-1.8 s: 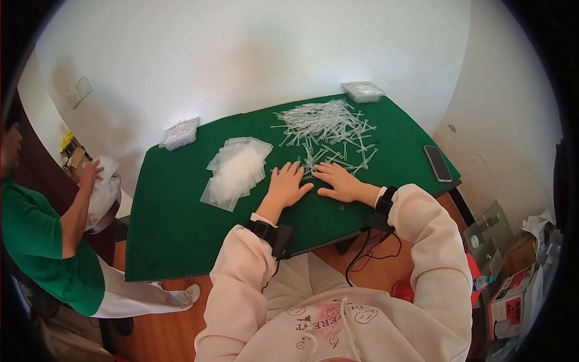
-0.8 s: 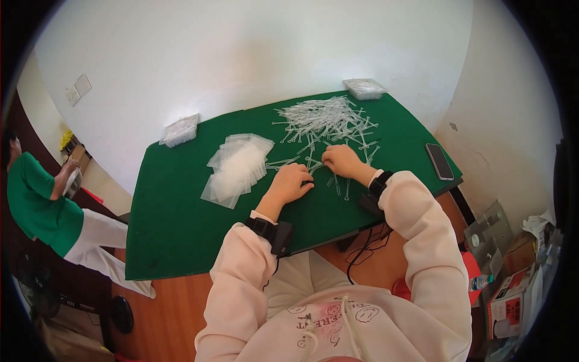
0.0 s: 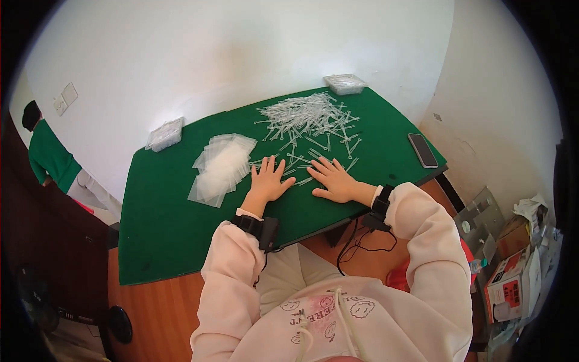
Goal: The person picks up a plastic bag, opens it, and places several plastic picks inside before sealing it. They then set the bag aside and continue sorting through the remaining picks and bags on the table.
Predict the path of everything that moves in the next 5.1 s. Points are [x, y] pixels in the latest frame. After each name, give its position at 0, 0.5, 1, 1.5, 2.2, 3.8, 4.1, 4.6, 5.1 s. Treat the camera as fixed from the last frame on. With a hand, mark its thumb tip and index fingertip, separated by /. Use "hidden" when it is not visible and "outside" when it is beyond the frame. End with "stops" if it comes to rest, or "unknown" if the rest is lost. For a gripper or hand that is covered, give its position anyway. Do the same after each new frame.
bunch of clear plastic picks: hidden hidden hidden [284, 174] [289, 176] [282, 167] [282, 155] [292, 155] [290, 159]
left hand: [293, 180]/[281, 161] [297, 181]/[285, 161] [259, 163]/[259, 158] [265, 172]/[266, 169] [279, 170]/[278, 169] [283, 170]/[284, 161] [279, 157]/[279, 155] [262, 151]/[264, 156] [282, 162]/[278, 165]
right hand: [315, 192]/[312, 167] [322, 193]/[323, 165] [311, 189]/[306, 173] [289, 181]/[288, 178] [297, 184]/[294, 183] [287, 175]/[286, 174] [290, 157]/[285, 158] [293, 150]/[290, 156] [295, 168]/[297, 167]

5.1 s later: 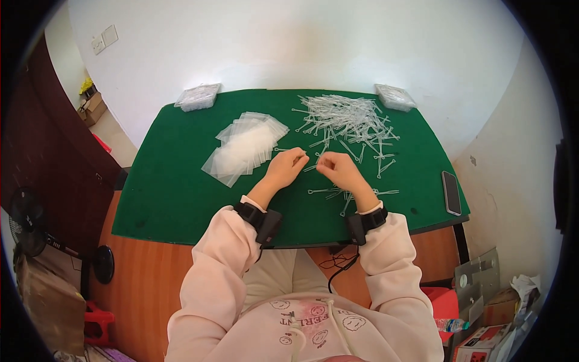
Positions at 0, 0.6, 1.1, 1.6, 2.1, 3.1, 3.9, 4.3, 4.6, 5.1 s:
bunch of clear plastic picks: [318, 159] [317, 170] [321, 157] [317, 157] [325, 163] [319, 155] [311, 161] [312, 159] [306, 160] [298, 163]
left hand: [310, 160]/[305, 162] [316, 166]/[312, 164] [306, 155]/[311, 154] [309, 153]/[309, 155] [288, 155]/[286, 152] [303, 154]/[302, 153] [309, 154]/[313, 156] [307, 153]/[313, 151] [307, 157]/[311, 154] [308, 158]/[311, 157]
right hand: [320, 171]/[323, 170] [318, 185]/[318, 183] [323, 158]/[320, 159] [320, 161]/[319, 160] [330, 163]/[331, 163] [323, 158]/[326, 157] [319, 159]/[313, 157] [320, 159]/[314, 157] [318, 160]/[313, 160] [320, 157]/[318, 164]

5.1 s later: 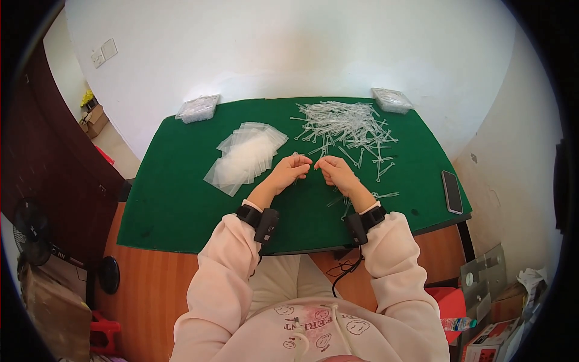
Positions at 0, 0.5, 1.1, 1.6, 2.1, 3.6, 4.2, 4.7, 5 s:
bunch of clear plastic picks: [299, 169] [313, 162] [313, 147] [279, 166] [285, 164] [281, 175] [290, 178] stops
left hand: [309, 165]/[312, 164] [317, 157]/[314, 158] [315, 151]/[311, 149] [281, 158]/[285, 161] [284, 157]/[289, 161] [262, 144]/[273, 144] [233, 167]/[231, 160] [243, 184]/[237, 182] [240, 182]/[238, 180]
right hand: [320, 163]/[318, 169] [341, 165]/[345, 163] [338, 151]/[340, 150] [346, 147]/[343, 142] [293, 158]/[291, 163] [277, 176]/[279, 169] [280, 168]/[282, 168] [277, 173]/[280, 176] [277, 173]/[280, 177]

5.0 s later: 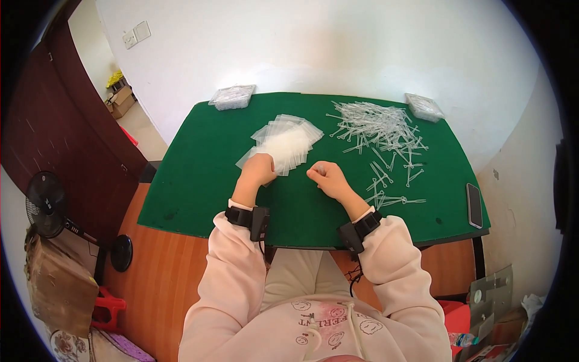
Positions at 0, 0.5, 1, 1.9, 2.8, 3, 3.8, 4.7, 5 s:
small clear zip bag: [256, 165] [264, 156] [312, 161] [316, 161] [314, 168] [318, 170] [318, 167] [305, 157] [322, 162]
bunch of clear plastic picks: [318, 175] [320, 169] [326, 161] [324, 162] [324, 164] [327, 164] [346, 160] [306, 156] [316, 154]
left hand: [270, 174]/[269, 171] [271, 161]/[271, 160] [312, 157]/[311, 151] [314, 158]/[317, 151] [318, 175]/[321, 146] [320, 174]/[325, 148] [319, 175]/[318, 156] [321, 168]/[302, 138] [321, 163]/[304, 138]
right hand: [309, 168]/[312, 172] [306, 169]/[309, 173] [319, 154]/[318, 159] [314, 160]/[316, 161] [313, 167]/[314, 166] [315, 168]/[317, 167] [355, 146]/[344, 156] [318, 158]/[317, 156] [329, 151]/[327, 154]

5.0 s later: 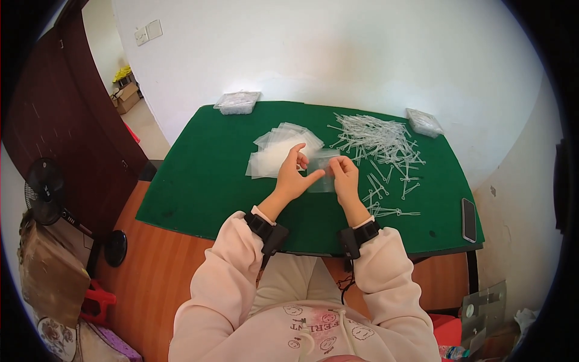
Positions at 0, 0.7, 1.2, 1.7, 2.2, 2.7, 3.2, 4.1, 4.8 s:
small clear zip bag: [321, 171] [302, 191] [302, 200] [311, 191] [315, 202] [294, 191] [300, 202] [314, 196] [309, 202]
bunch of clear plastic picks: [317, 164] [302, 192] [300, 203] [309, 192] [316, 204] [292, 195] [299, 206] [314, 199] [307, 204]
left hand: [320, 172]/[306, 147] [308, 164]/[308, 165] [313, 174]/[314, 177] [304, 167]/[304, 170] [313, 182]/[310, 186] [300, 169]/[299, 174] [309, 179]/[308, 182] [307, 172]/[310, 172] [310, 177]/[308, 183]
right hand: [329, 161]/[327, 164] [317, 172]/[318, 179] [314, 180]/[315, 184] [322, 173]/[323, 178] [315, 176]/[317, 180] [316, 179]/[317, 182] [313, 183]/[315, 185] [319, 172]/[317, 177] [312, 176]/[315, 182]

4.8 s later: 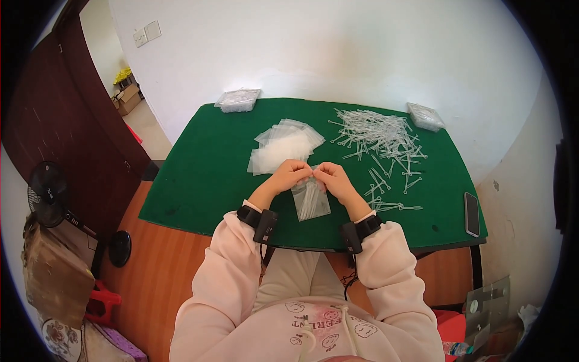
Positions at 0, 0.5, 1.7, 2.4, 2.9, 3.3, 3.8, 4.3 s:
small clear zip bag: [310, 197] [317, 184] [309, 196] [316, 198] [313, 182] [319, 193] [313, 198] [315, 192]
bunch of clear plastic picks: [308, 200] [316, 190] [307, 200] [314, 203] [311, 189] [320, 195] [313, 203] [315, 197]
left hand: [310, 173]/[309, 178] [304, 165]/[305, 169] [310, 177]/[308, 175] [308, 177]/[306, 177] [298, 166]/[302, 166] [310, 176]/[313, 174] [311, 175]/[310, 180] [307, 174]/[304, 177]
right hand: [313, 172]/[316, 177] [328, 164]/[328, 169] [316, 175]/[318, 176] [317, 177]/[319, 176] [325, 164]/[323, 168] [315, 169]/[314, 174] [314, 172]/[315, 177] [319, 175]/[323, 177]

